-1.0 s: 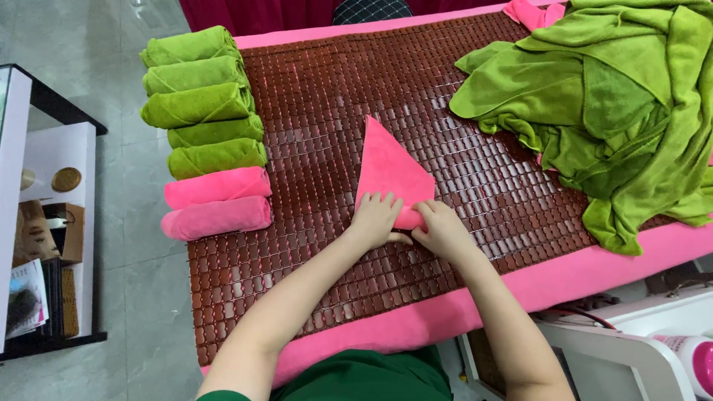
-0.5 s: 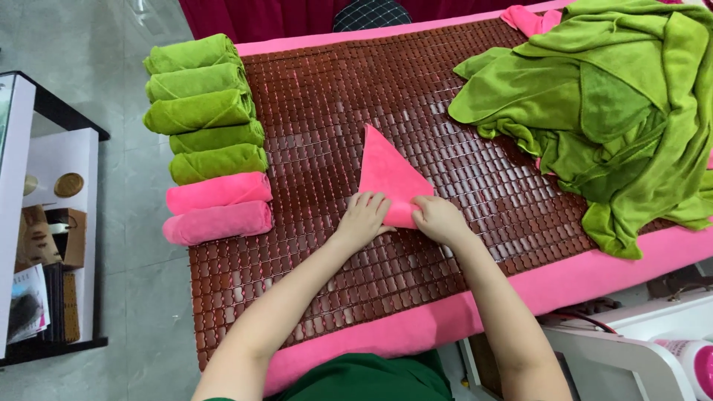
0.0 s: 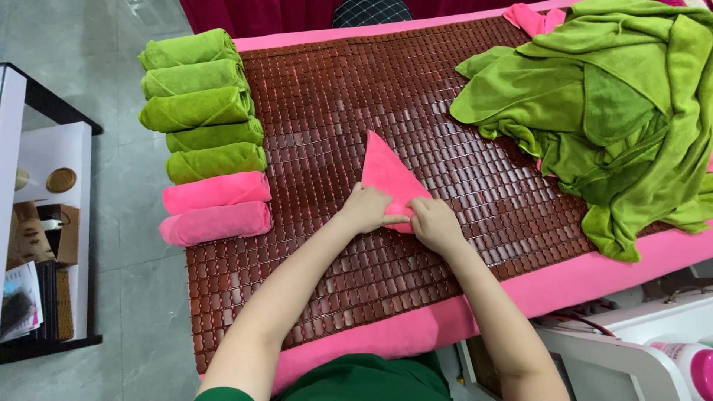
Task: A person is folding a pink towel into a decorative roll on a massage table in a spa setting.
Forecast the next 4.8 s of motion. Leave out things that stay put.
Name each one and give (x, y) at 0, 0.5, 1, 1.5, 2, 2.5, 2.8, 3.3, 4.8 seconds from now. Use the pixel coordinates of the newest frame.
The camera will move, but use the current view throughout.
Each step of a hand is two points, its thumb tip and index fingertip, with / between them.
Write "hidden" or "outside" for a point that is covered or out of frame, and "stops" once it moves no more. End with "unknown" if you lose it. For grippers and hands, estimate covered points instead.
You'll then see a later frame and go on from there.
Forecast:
pink towel: (393, 189) (389, 190) (389, 186) (388, 178) (400, 172) (402, 201) (397, 194) (414, 187) (394, 225)
left hand: (407, 221)/(386, 209) (411, 247)/(407, 207) (407, 234)/(397, 196) (398, 208)/(401, 186) (396, 204)/(400, 166) (400, 223)/(396, 197) (396, 199)/(397, 186) (384, 192)/(397, 173) (387, 222)/(396, 222)
right hand: (414, 214)/(409, 209) (415, 203)/(414, 204) (411, 219)/(408, 199) (410, 196)/(410, 177) (407, 192)/(402, 166) (399, 207)/(401, 194) (399, 190)/(401, 189) (438, 214)/(433, 202) (402, 229)/(399, 232)

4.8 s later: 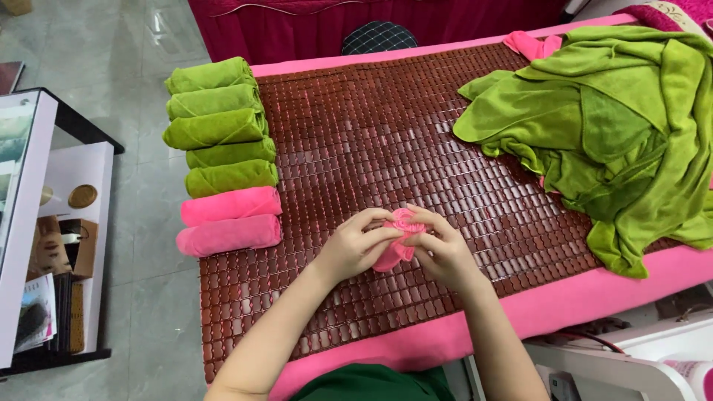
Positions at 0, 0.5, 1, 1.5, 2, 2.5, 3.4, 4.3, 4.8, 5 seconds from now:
pink towel: (399, 237) (398, 236) (397, 235) (399, 236) (400, 235) (399, 237) (407, 236) (412, 240) (411, 250) (405, 249)
left hand: (392, 234)/(401, 234) (397, 231)/(398, 225) (398, 232)/(397, 226) (393, 243)/(403, 239) (400, 236)/(400, 235) (397, 237)/(396, 234) (411, 247)/(404, 246) (413, 237)/(412, 236) (404, 282)/(406, 247) (398, 289)/(396, 237)
right hand: (407, 242)/(404, 244) (414, 240)/(402, 243) (412, 241)/(405, 244) (415, 239)/(410, 242) (418, 236)/(412, 240) (406, 234)/(403, 233) (405, 257)/(412, 254) (409, 248)/(418, 248) (423, 219)/(415, 231) (430, 219)/(418, 226)

